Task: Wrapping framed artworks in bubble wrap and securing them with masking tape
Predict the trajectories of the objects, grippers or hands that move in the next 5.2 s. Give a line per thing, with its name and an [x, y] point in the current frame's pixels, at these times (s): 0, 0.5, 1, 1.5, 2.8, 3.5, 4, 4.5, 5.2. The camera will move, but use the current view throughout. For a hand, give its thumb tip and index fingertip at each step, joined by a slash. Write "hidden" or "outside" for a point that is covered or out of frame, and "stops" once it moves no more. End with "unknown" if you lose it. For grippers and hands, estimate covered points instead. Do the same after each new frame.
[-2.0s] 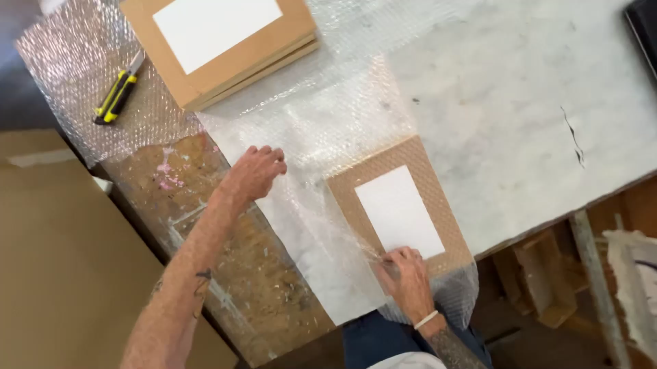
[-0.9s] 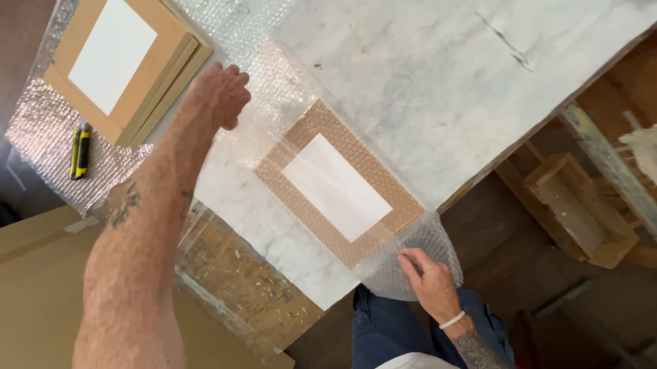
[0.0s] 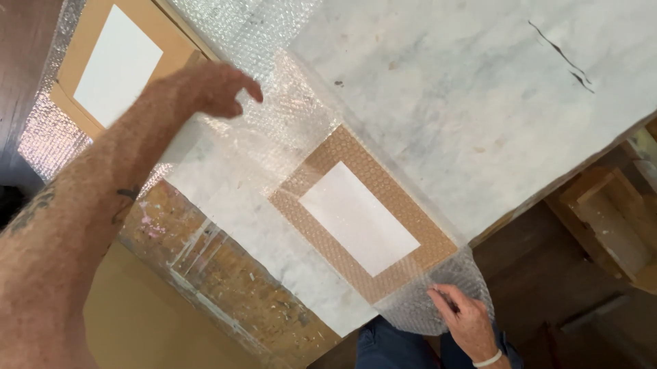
left hand: [235, 114]/[260, 97] [239, 106]/[244, 106] [237, 137]/[224, 132] [257, 133]/[231, 135] [204, 147]/[219, 125] [245, 75]/[244, 73] [342, 197]/[336, 186] [438, 302]/[444, 284] [436, 296]/[436, 273]
right hand: [432, 298]/[431, 292] [433, 295]/[432, 291] [432, 296]/[430, 293] [432, 295]/[430, 291] [431, 299]/[430, 292] [433, 291]/[432, 293] [434, 278]/[455, 298] [461, 280]/[474, 297] [468, 268]/[478, 260]

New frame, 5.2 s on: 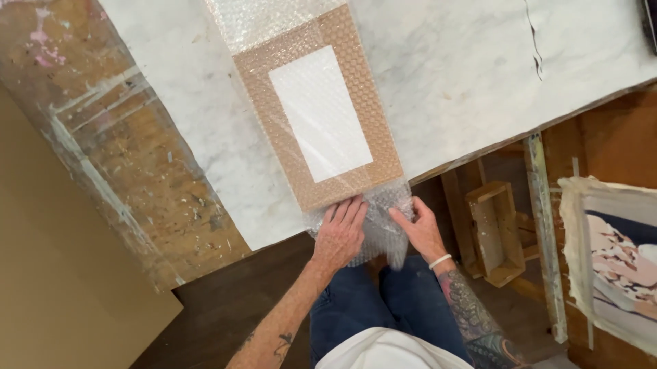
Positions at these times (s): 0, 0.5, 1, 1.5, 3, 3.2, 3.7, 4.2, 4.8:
folded sheet of bubble wrap: [316, 103] [322, 123] [323, 122] [323, 130] stops
left hand: [358, 225]/[366, 202] [356, 217]/[363, 209] [354, 217]/[360, 212] [343, 217]/[351, 214] [348, 223]/[351, 226] [351, 228]/[356, 227] [350, 231]/[356, 230] [319, 250]/[315, 225] [337, 245]/[334, 235]
right hand: [391, 211]/[399, 208] [417, 230]/[395, 212] [383, 216]/[368, 218] [387, 210]/[372, 206] [387, 250]/[388, 247] [380, 252]/[381, 247] [393, 250]/[380, 252] [396, 238]/[389, 240] [416, 231]/[367, 220]

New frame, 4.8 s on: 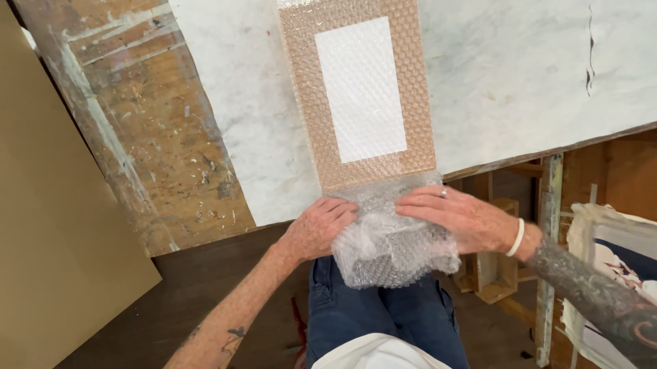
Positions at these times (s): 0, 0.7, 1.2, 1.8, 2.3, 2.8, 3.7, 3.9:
folded sheet of bubble wrap: [363, 111] [363, 106] [362, 99] [357, 71] [355, 63] [353, 40] [347, 57] [354, 52]
left hand: [354, 232]/[351, 221] [344, 211]/[358, 200] [357, 205]/[355, 189] [336, 182]/[329, 181] [327, 148]/[322, 139] [327, 140]/[310, 142] [319, 132]/[297, 133] [321, 128]/[311, 124]
right hand: [441, 229]/[393, 209] [400, 210]/[388, 203] [407, 194]/[401, 188] [416, 148]/[421, 147] [410, 135]/[418, 130] [415, 116]/[432, 109] [414, 113]/[418, 111] [418, 108]/[423, 109]

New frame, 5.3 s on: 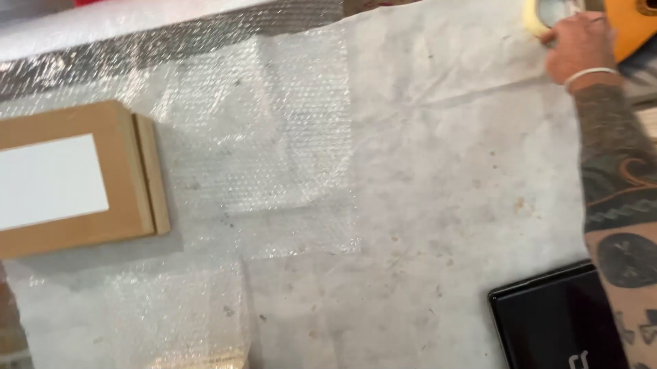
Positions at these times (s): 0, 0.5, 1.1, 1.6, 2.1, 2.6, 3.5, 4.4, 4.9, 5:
roll of masking tape: [551, 14] [412, 311] outside outside outside outside outside outside outside outside
right hand: [557, 50]/[543, 41] [435, 354]/[440, 348] outside outside outside outside outside outside outside outside

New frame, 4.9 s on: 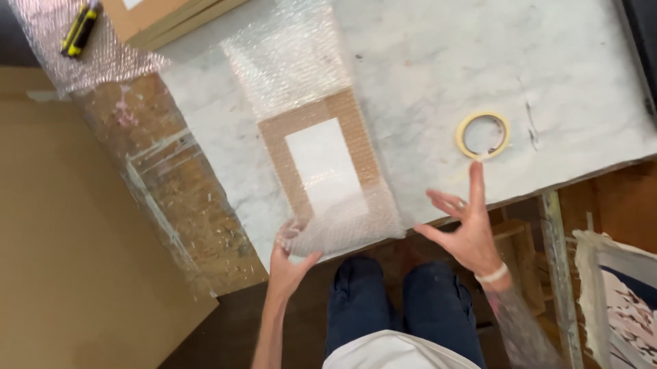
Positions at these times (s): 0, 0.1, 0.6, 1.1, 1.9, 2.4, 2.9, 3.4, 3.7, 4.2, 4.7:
folded sheet of bubble wrap: [313, 133] [313, 135] [309, 134] [309, 130] [309, 128] [306, 130] [306, 131] [308, 129] [312, 122] [322, 122] [321, 123]
strip of masking tape: [455, 184] [428, 161] [379, 135] [387, 131] [379, 175] [377, 165] [362, 165] [365, 159] [376, 159] [373, 164] [374, 164]
left hand: [319, 250]/[293, 223] [321, 239]/[311, 218] [304, 222]/[318, 206] [343, 196]/[343, 191] [345, 178]/[352, 173] [356, 179]/[365, 166] [361, 177]/[360, 155] [362, 176]/[362, 165] [365, 177]/[366, 166] stops
right hand: [419, 230]/[478, 163] [394, 218]/[452, 147] [364, 193]/[404, 127] [362, 178]/[410, 124] [385, 181]/[376, 162] [387, 166]/[379, 162] [367, 170]/[370, 147] [367, 164]/[373, 145] [381, 160]/[385, 142] [375, 158]/[377, 146] [382, 163]/[382, 154]

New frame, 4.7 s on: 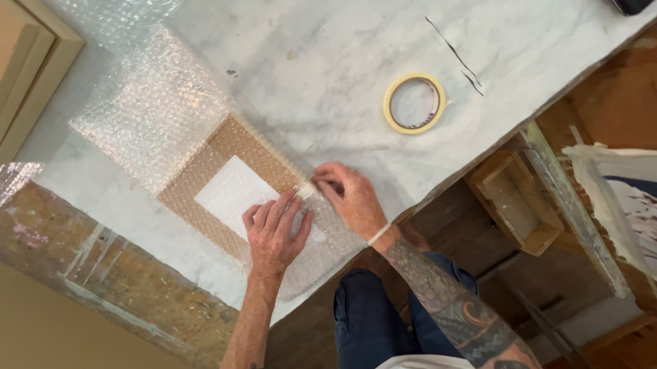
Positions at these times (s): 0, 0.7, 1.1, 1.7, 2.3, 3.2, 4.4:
folded sheet of bubble wrap: [223, 171] [210, 179] [214, 176] stops
roll of masking tape: [414, 103] [414, 103] [414, 103] [415, 100] [425, 162] [439, 165] [402, 110]
strip of masking tape: hidden hidden hidden hidden hidden [524, 172] [432, 223]
left hand: [309, 209]/[300, 198] [272, 266]/[245, 264] [260, 267]/[247, 262] [408, 182]/[407, 158] [455, 174]/[464, 144] [499, 177]/[482, 178] [274, 279]/[235, 290]
right hand: [316, 182]/[313, 171] [307, 205]/[308, 172] [311, 200]/[313, 168] [445, 109]/[449, 89] [557, 137]/[547, 119] [506, 186]/[511, 170] [436, 229]/[436, 218]

